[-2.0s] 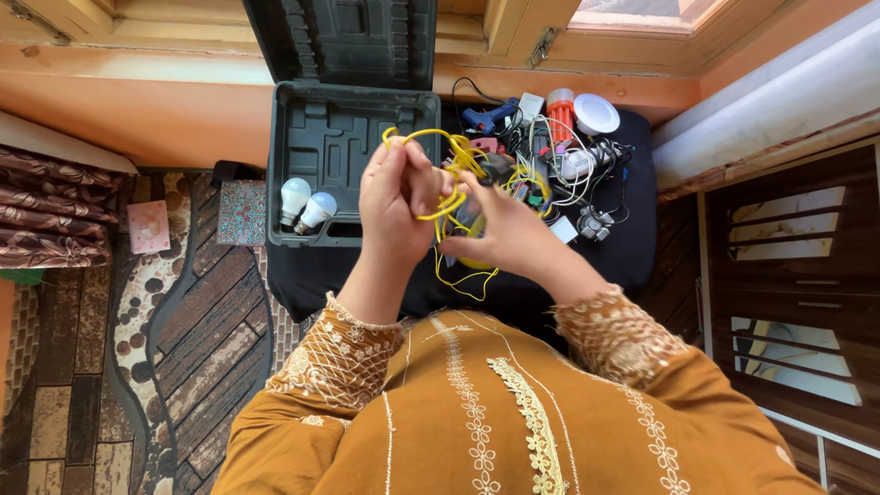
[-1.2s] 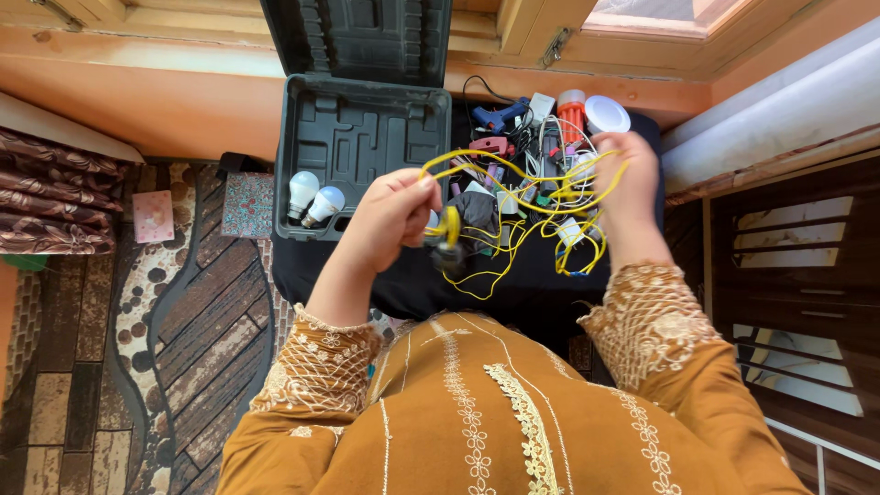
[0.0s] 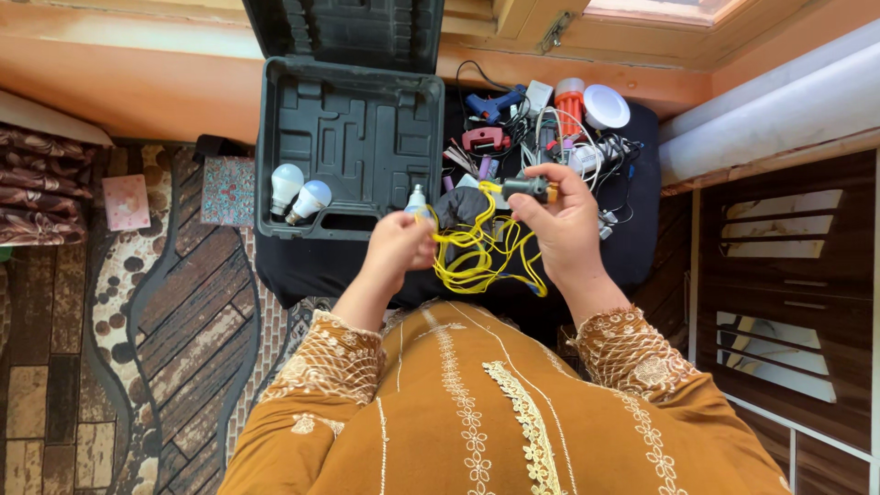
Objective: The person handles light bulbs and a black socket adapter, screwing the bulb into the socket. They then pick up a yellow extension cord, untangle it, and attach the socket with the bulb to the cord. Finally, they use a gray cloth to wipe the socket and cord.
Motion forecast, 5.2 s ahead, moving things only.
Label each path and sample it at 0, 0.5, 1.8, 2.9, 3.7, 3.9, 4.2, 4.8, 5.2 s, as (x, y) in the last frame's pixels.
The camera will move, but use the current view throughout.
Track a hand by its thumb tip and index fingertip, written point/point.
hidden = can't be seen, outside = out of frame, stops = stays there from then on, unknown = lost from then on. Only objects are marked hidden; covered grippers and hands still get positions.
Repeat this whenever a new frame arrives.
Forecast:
black bulb socket with yellow cord: (514, 193) (445, 219) (405, 208) (484, 224) (469, 223) (469, 224) (463, 226) (481, 238) (488, 243)
white LED light bulb: (417, 205) (417, 205) (430, 199) (554, 221) (546, 202) (547, 205) (544, 221) (547, 221) (542, 230)
left hand: (432, 218)/(427, 221) (440, 228)/(444, 200) (406, 220)/(402, 203) (503, 235)/(497, 209) (494, 233)/(485, 203) (494, 235)/(484, 208) (491, 239)/(481, 212) (502, 251)/(491, 221) (505, 259)/(486, 237)
right hand: (516, 201)/(528, 175) (443, 234)/(447, 204) (428, 217)/(431, 195) (598, 194)/(548, 198) (605, 181)/(552, 177) (598, 181)/(557, 174) (568, 227)/(542, 197) (542, 230)/(538, 203) (538, 226)/(529, 214)

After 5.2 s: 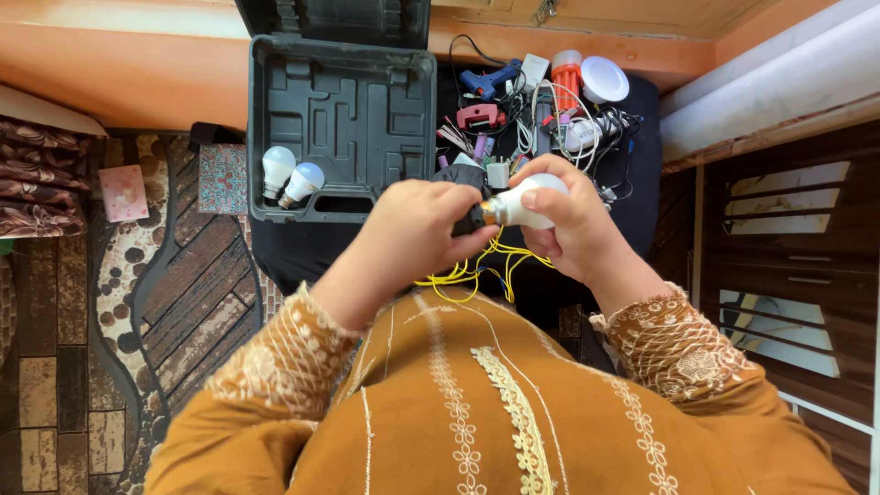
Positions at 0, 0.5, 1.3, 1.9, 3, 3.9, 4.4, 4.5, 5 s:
black bulb socket with yellow cord: (473, 217) (456, 179) (431, 122) (437, 136) (448, 144) (374, 156) (354, 168) (357, 173) (377, 175)
white LED light bulb: (531, 202) (551, 182) (515, 112) (506, 107) (484, 86) (433, 123) (385, 164) (386, 164) (394, 157)
left hand: (492, 234)/(471, 211) (482, 198)/(468, 165) (441, 130)/(439, 107) (420, 132)/(432, 125) (476, 154)/(459, 144) (392, 163)/(397, 163) (370, 173)/(374, 173) (373, 176)/(377, 177) (393, 183)/(394, 187)
right hand: (527, 198)/(518, 185) (531, 145)/(523, 133) (507, 146)/(557, 75) (524, 120)/(522, 73) (512, 62)/(506, 24) (473, 111)/(466, 116) (401, 198)/(419, 176) (404, 193)/(420, 172) (468, 199)/(467, 170)

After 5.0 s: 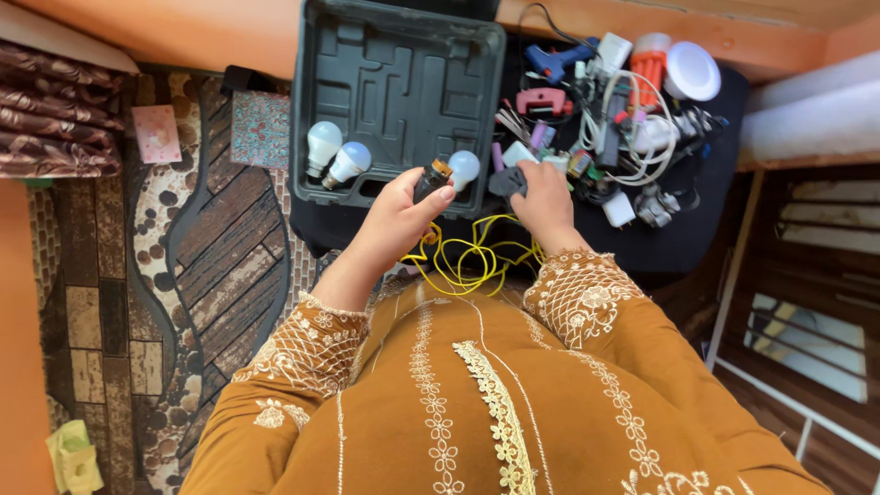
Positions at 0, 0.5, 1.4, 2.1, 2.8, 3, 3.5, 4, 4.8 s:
black bulb socket with yellow cord: (433, 180) (468, 180) (493, 298) (481, 287) (505, 264) (510, 260) (497, 237) (543, 128) (484, 243)
gray cloth: (509, 183) (534, 189) (518, 185) (511, 174) (583, 154) (600, 157) (625, 109) (582, 171) (562, 151)
left hand: (451, 191)/(449, 192) (487, 191)/(486, 186) (539, 204)/(517, 157) (516, 197)/(518, 172) (535, 153)/(542, 143) (540, 146)/(553, 146) (523, 98)/(539, 121) (526, 100)/(542, 108) (549, 170)/(564, 113)
right hand: (517, 195)/(519, 165) (550, 192)/(572, 162) (498, 259)/(527, 198) (542, 197)/(542, 171) (569, 201)/(576, 162) (583, 184)/(592, 133) (573, 160)/(568, 137) (599, 124)/(581, 96) (585, 147)/(567, 156)

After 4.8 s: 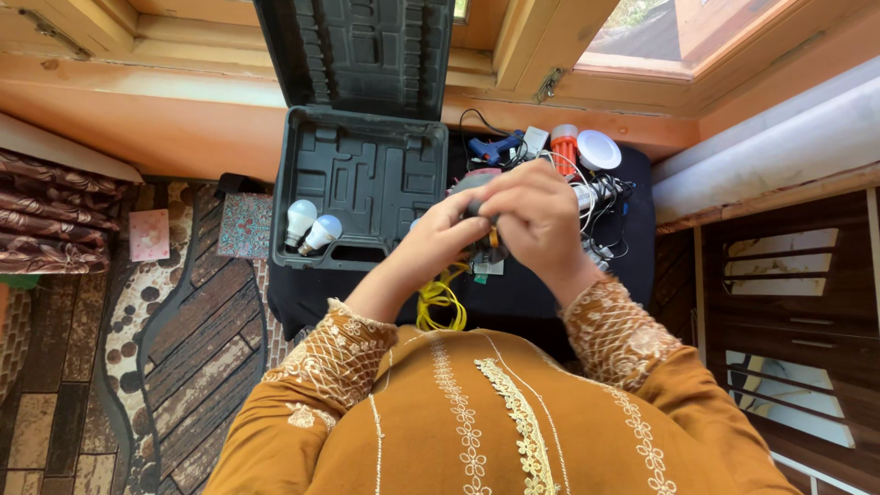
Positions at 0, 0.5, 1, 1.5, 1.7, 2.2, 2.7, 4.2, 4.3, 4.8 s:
black bulb socket with yellow cord: (447, 282) (466, 285) (488, 218) (460, 213) (476, 219) (459, 192) (443, 296) (462, 193) stops
gray cloth: (476, 190) (501, 166) (528, 170) (503, 175) (508, 171) (522, 184) (508, 186) stops
left hand: (489, 222)/(498, 184) (488, 198)/(499, 157) (478, 198)/(486, 166) (454, 186)/(472, 192) (469, 192)/(483, 175) (443, 173)/(453, 169) (473, 185)/(471, 182) (473, 201)/(464, 171) stops
right hand: (507, 200)/(494, 205) (507, 213)/(545, 130) (553, 175)/(541, 128) (527, 173)/(472, 161) (517, 182)/(496, 158) (510, 198)/(544, 142) (496, 187)/(494, 166) (491, 195)/(514, 155) (491, 198)/(518, 153) (490, 200)/(504, 164)

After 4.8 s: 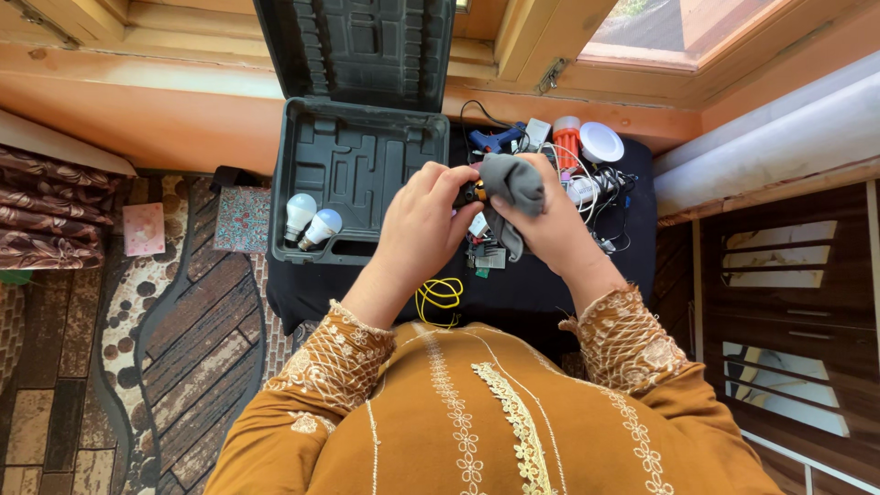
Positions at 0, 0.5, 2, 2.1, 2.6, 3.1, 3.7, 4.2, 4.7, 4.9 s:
black bulb socket with yellow cord: (470, 194) (461, 190) (468, 180) (466, 180) (411, 150) (397, 145) (255, 161) (390, 143) (402, 143) (409, 142)
gray cloth: (513, 187) (512, 184) (578, 155) (576, 155) (547, 207) (554, 192) (738, 63) (619, 85) (557, 153) (500, 247)
left hand: (480, 207)/(473, 174) (474, 193)/(470, 171) (497, 211)/(469, 146) (489, 212)/(466, 153) (439, 153)/(430, 151) (431, 146)/(416, 142) (291, 147)/(278, 155) (411, 157)/(402, 124) (430, 167)/(404, 129) (436, 161)/(413, 123)
right hand: (492, 201)/(507, 164) (494, 200)/(521, 154) (601, 132)/(556, 126) (593, 121)/(548, 120) (543, 162)/(515, 170) (598, 156)/(541, 144) (799, 57)/outside (664, 64)/(594, 22) (542, 123)/(521, 150) (518, 238)/(483, 206)

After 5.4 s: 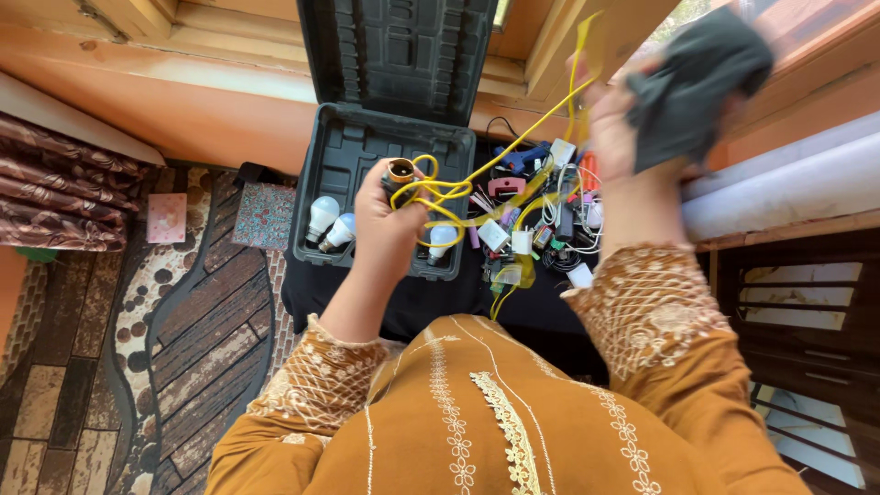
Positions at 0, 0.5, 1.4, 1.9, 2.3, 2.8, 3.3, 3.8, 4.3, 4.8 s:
black bulb socket with yellow cord: (406, 180) (435, 186) (430, 153) (384, 152) (375, 150) (369, 186) (388, 168) (596, 260) (591, 80) (825, 256)
gray cloth: (694, 89) (703, 71) (525, 235) (552, 163) (510, 184) (773, 56) (838, 67) (512, 316) (659, 237) (657, 233)
left hand: (425, 202)/(418, 179) (449, 211)/(444, 165) (468, 146)/(447, 145) (434, 145)/(413, 143) (414, 146)/(397, 146) (416, 173)/(393, 169) (418, 154)/(394, 142) (555, 219)/(602, 134) (609, 81)/(600, 19) (848, 132)/(835, 118)
right hand: (745, 90)/(700, 51) (669, 37)/(631, 42) (533, 196)/(482, 190) (515, 146)/(497, 150) (522, 153)/(487, 163) (711, 1)/outside (719, 43)/(681, 28) (553, 221)/(548, 189) (558, 243)/(559, 205) (544, 243)/(548, 196)

